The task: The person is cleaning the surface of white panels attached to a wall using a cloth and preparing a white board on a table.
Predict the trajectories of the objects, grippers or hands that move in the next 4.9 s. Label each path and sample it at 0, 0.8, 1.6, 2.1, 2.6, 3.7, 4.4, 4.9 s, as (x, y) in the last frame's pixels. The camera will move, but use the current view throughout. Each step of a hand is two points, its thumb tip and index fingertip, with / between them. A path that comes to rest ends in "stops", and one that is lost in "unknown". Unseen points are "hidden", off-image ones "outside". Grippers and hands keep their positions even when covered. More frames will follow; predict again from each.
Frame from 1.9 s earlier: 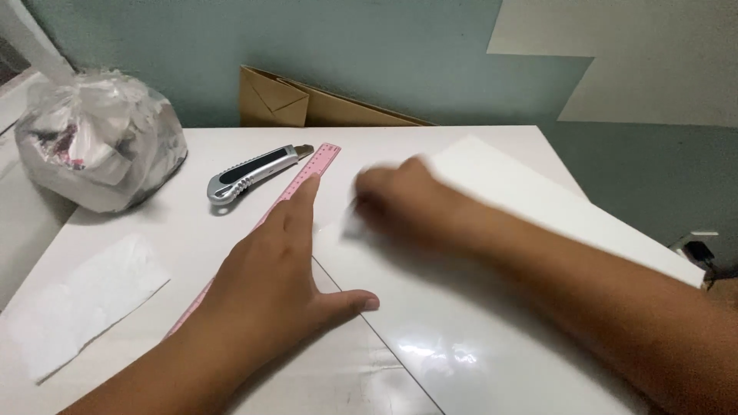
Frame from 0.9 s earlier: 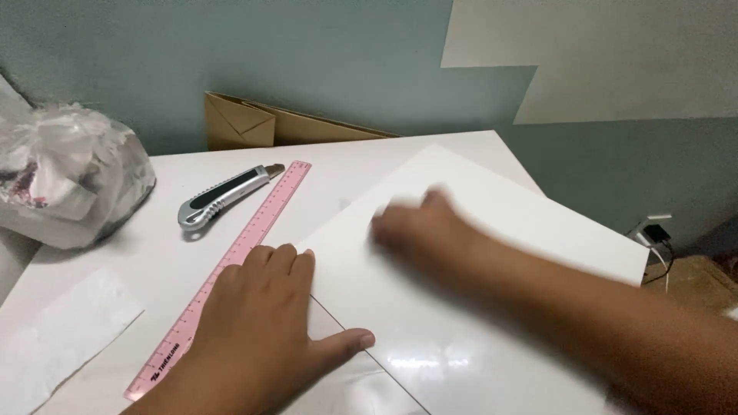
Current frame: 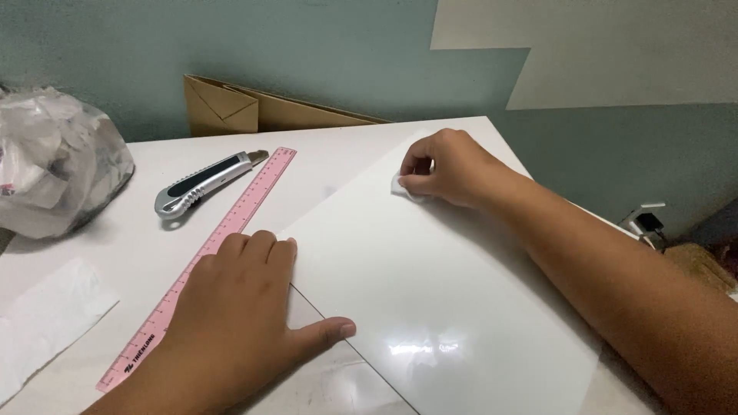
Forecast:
small crumpled white tissue: (401, 187) (404, 190) (416, 185) (408, 182) (394, 176) (371, 207) (406, 159) (405, 165)
right hand: (408, 178)/(408, 182) (417, 177)/(406, 185) (430, 180)/(418, 187) (423, 175)/(410, 183) (402, 179)/(396, 180) (392, 204)/(386, 205) (412, 158)/(408, 167) (410, 167)/(414, 171)

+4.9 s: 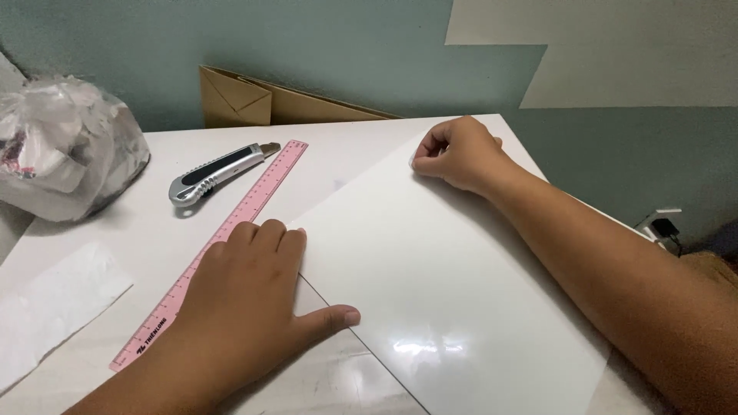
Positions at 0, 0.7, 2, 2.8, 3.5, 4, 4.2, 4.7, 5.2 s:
small crumpled white tissue: (414, 163) (412, 162) (399, 173) hidden hidden (313, 225) (340, 198) (396, 142) (468, 83)
left hand: (358, 314)/(295, 267) (356, 313)/(295, 266) (353, 312)/(307, 231) (338, 304)/(305, 233) (346, 299)/(303, 238) (348, 300)/(295, 245) (350, 300)/(294, 252) (352, 299)/(300, 248) (350, 295)/(296, 241)
right hand: (419, 165)/(423, 169) (417, 167)/(418, 171) (417, 174)/(408, 173) (380, 249)/(374, 259) (478, 142)/(471, 149) (342, 225)/(333, 229) (417, 147)/(408, 156) (415, 129)/(401, 132) (473, 88)/(464, 81)

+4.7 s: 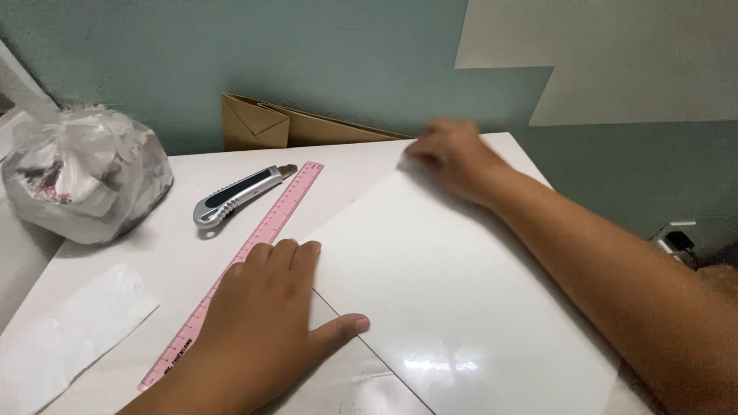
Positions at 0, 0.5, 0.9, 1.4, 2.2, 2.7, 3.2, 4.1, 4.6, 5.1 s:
small crumpled white tissue: (405, 163) (474, 106) (402, 301) (477, 200) (376, 331) outside (589, 303) (480, 273) (457, 216) (439, 171)
left hand: (365, 320)/(313, 268) (363, 316)/(309, 262) (348, 305)/(311, 260) (337, 288)/(300, 291) (321, 288)/(304, 265) (360, 319)/(303, 281) (369, 329)/(304, 287) (372, 327)/(308, 267) (375, 325)/(308, 269) (367, 318)/(308, 276)
right hand: (424, 150)/(410, 153) (480, 110)/(470, 104) (406, 320)/(408, 323) (484, 203)/(474, 200) (389, 351)/(380, 348) outside (620, 322)/(598, 321) (509, 287)/(479, 281) (434, 301)/(428, 301) (441, 173)/(442, 177)

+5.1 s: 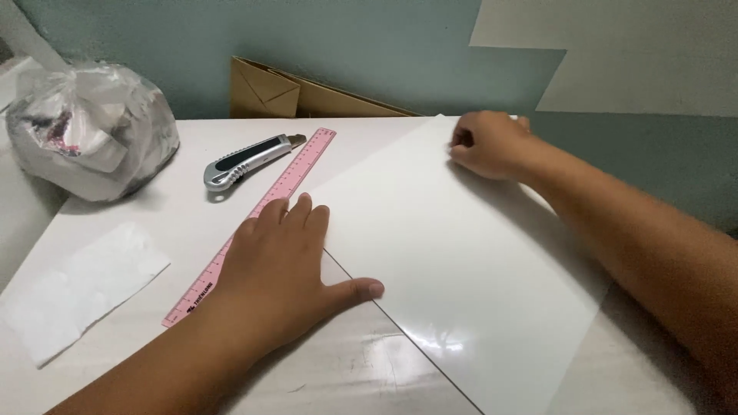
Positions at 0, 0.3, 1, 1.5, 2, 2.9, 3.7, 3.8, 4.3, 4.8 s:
small crumpled white tissue: (452, 148) (331, 215) (301, 191) (314, 207) (339, 200) (351, 194) (398, 187) (444, 148) (401, 318) (473, 255)
left hand: (381, 283)/(321, 242) (369, 278)/(299, 182) (365, 274)/(287, 172) (364, 273)/(286, 173) (364, 275)/(289, 174) (364, 270)/(303, 193) stops
right hand: (454, 150)/(454, 154) (348, 205)/(335, 215) (302, 215)/(283, 219) (326, 204)/(309, 204) (348, 202)/(364, 218) (371, 198)/(372, 209) (409, 202)/(396, 202) (446, 157)/(431, 159) (431, 311)/(412, 316) (500, 239)/(474, 245)

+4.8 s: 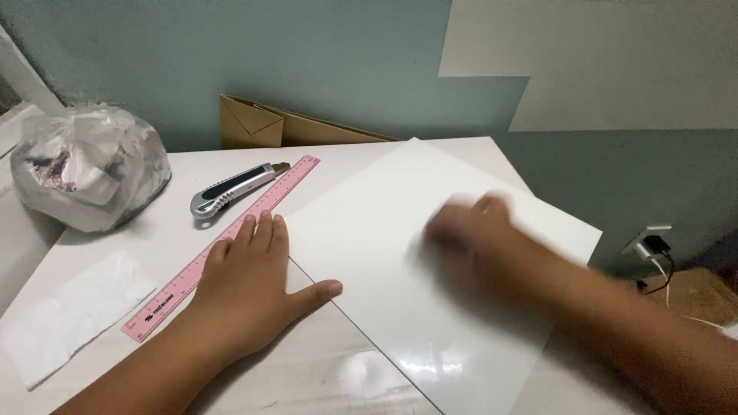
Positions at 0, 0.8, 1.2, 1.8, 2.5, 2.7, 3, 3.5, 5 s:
small crumpled white tissue: (433, 270) (531, 179) (277, 222) (189, 251) (93, 282) stops
silver and black utility knife: (236, 189) (236, 189) (236, 189) (236, 189) (248, 126) (271, 154) (303, 175) (297, 177) (223, 192)
left hand: (339, 287)/(278, 220) (341, 292)/(282, 221) (304, 228)/(305, 193) (147, 258)/(125, 262) (240, 153)/(235, 150) (263, 153)/(276, 154) (300, 177)/(315, 157) (287, 174)/(297, 156) (212, 210)/(208, 191)
right hand: (468, 254)/(445, 261) (525, 172)/(518, 171) (298, 215)/(297, 210) (319, 182)/(310, 182) (345, 159)/(335, 159) (335, 157)/(333, 167) (312, 174)/(333, 215) (312, 191)/(329, 195) (334, 170)/(324, 202)

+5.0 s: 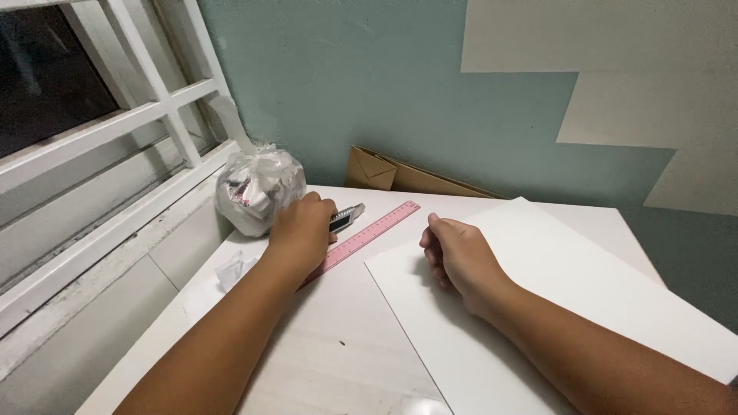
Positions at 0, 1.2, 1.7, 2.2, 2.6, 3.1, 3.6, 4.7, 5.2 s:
small crumpled white tissue: (234, 272) (234, 272) (234, 272) (245, 273) (254, 274) (281, 219) (698, 39) outside outside
left hand: (327, 235)/(328, 219) (355, 244)/(355, 241) (358, 235)/(357, 228) (435, 263)/(433, 240) (265, 268)/(250, 246) (274, 230)/(280, 222) (530, 112)/(525, 56) (493, 147)/(488, 87) (488, 145)/(487, 83)
right hand: (432, 219)/(419, 247) (427, 224)/(419, 254) (431, 217)/(430, 245) (529, 264)/(546, 246) (376, 270)/(388, 251) (362, 232)/(371, 192) (689, 78)/(679, 51) (504, 3)/(506, 4) (660, 17)/(664, 10)

